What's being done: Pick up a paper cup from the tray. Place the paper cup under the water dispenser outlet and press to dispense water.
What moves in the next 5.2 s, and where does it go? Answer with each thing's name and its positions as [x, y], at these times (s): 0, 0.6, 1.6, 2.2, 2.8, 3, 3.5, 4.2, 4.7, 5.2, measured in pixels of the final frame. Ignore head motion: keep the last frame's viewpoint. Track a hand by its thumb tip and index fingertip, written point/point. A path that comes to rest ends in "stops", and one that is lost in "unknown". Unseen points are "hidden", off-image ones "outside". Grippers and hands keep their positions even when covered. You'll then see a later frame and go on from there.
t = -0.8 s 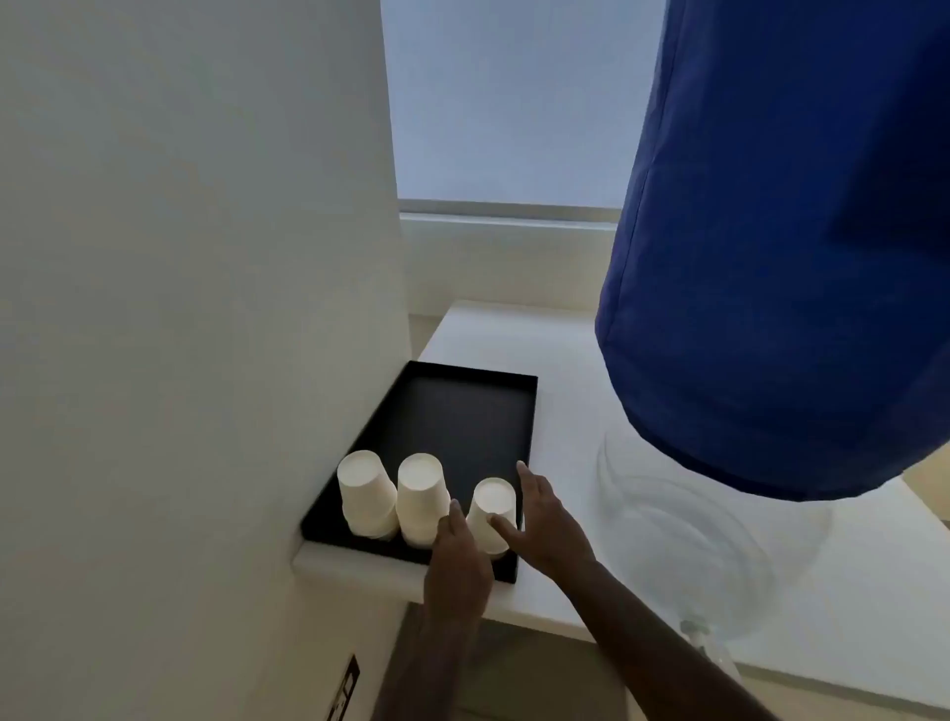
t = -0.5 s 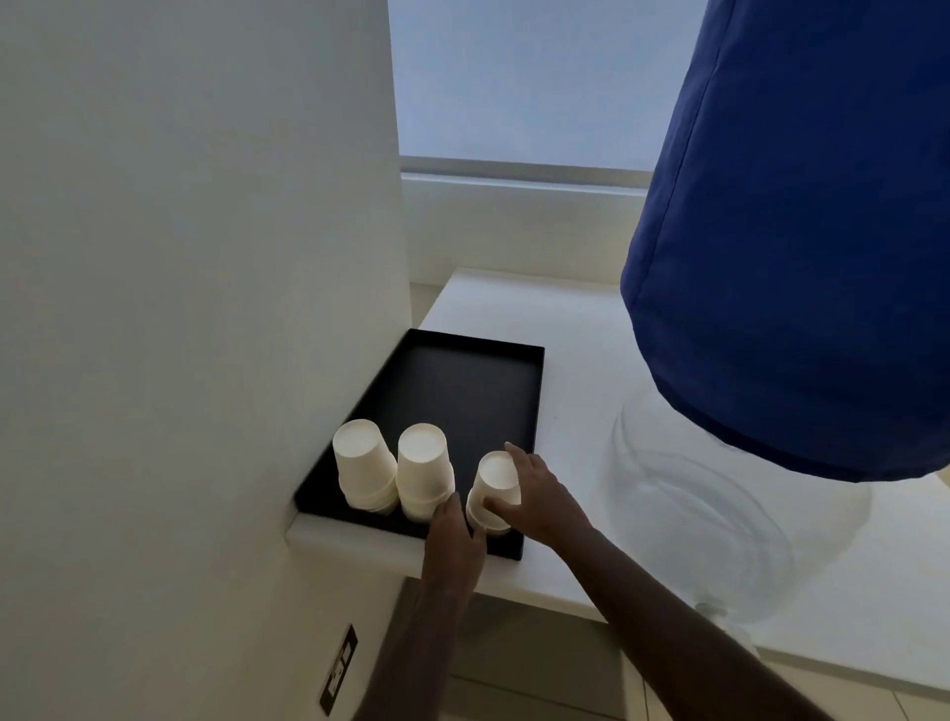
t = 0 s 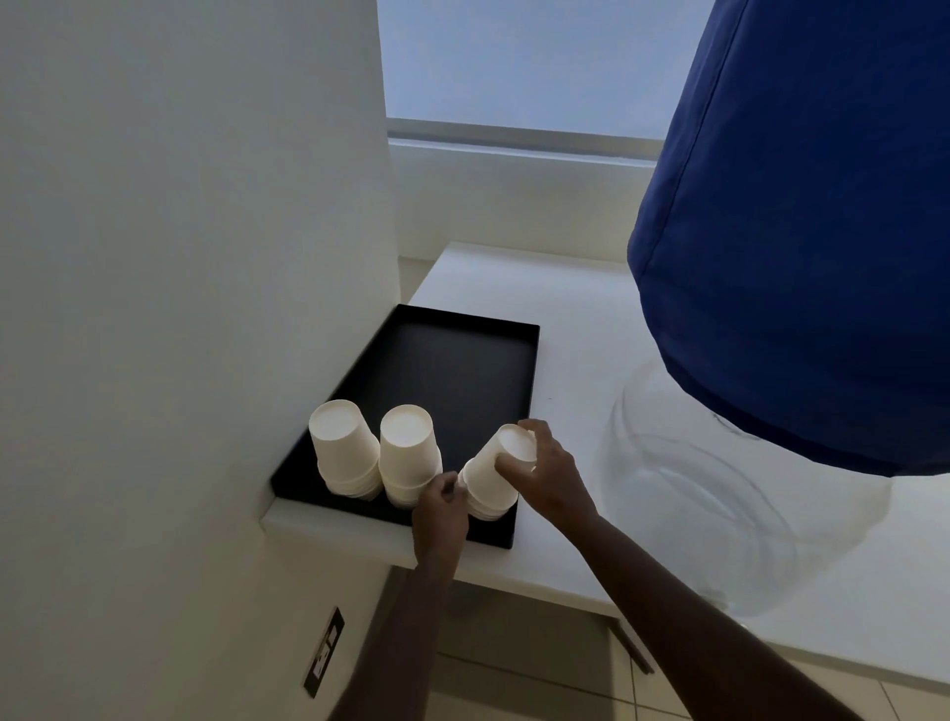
white paper cup: [500, 462] [518, 442] [635, 601] [738, 696] [728, 671] stops
white dispenser tap lever: [742, 643] [742, 643] [742, 643] [747, 650] [742, 627] [749, 626] stops
left hand: [459, 485]/[461, 480] [459, 486]/[461, 466] [626, 554]/[627, 554] [769, 674]/[738, 596] [754, 606]/[715, 618] [758, 607]/[741, 606] [738, 604]/[739, 606] [748, 604]/[740, 597] stops
right hand: [494, 458]/[517, 423] [520, 435]/[535, 400] [604, 604]/[642, 548] outside/[745, 674] [690, 694]/[739, 644] [692, 690]/[741, 643] [685, 696]/[734, 645] stops

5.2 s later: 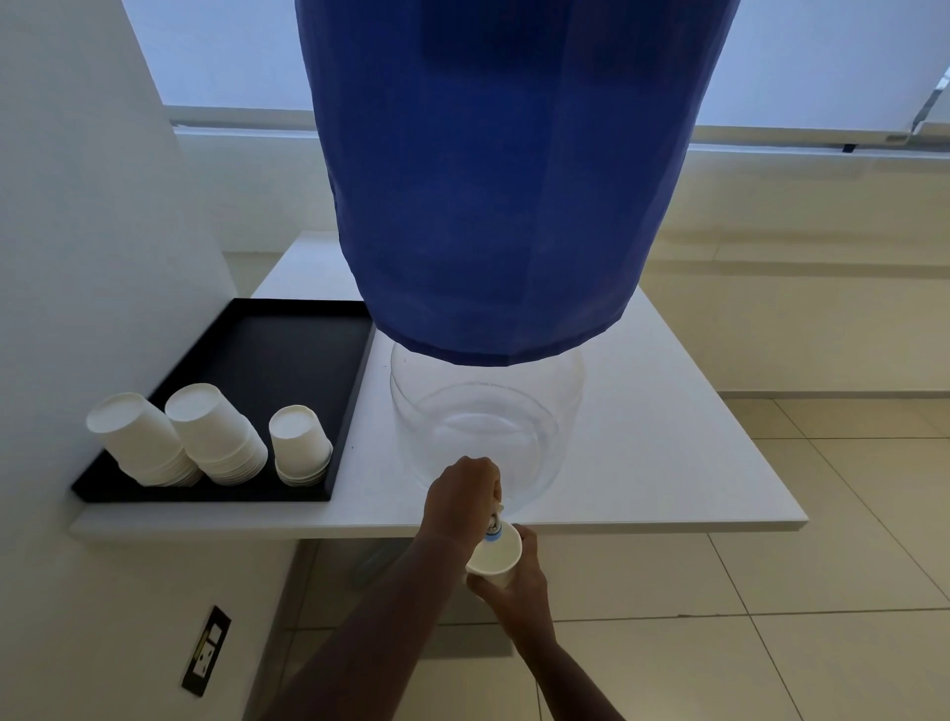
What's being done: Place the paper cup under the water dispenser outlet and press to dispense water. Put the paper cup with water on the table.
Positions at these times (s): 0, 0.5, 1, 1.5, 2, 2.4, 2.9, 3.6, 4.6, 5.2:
white paper cup: [494, 555] [495, 554] [495, 552] [493, 554] [493, 555] [493, 559] [490, 564] [508, 566] [646, 478] [632, 470]
white dispenser tap lever: [496, 510] [495, 510] [495, 509] [496, 509] [495, 509] [495, 510] [494, 513] [493, 526] [488, 536] [488, 536]
left hand: [491, 492]/[490, 492] [492, 492]/[489, 492] [489, 491]/[490, 495] [486, 489]/[490, 493] [488, 486]/[492, 492] [482, 488]/[490, 494] [493, 492]/[492, 495] [498, 682]/[500, 607] [578, 580]/[572, 516] [585, 605]/[572, 535]
right hand: [461, 576]/[496, 529] [460, 575]/[499, 530] [458, 572]/[489, 531] [460, 576]/[487, 536] [459, 576]/[489, 533] [455, 581]/[488, 538] [456, 582]/[490, 537] [462, 576]/[486, 544] [615, 491]/[653, 457] [607, 486]/[639, 453]

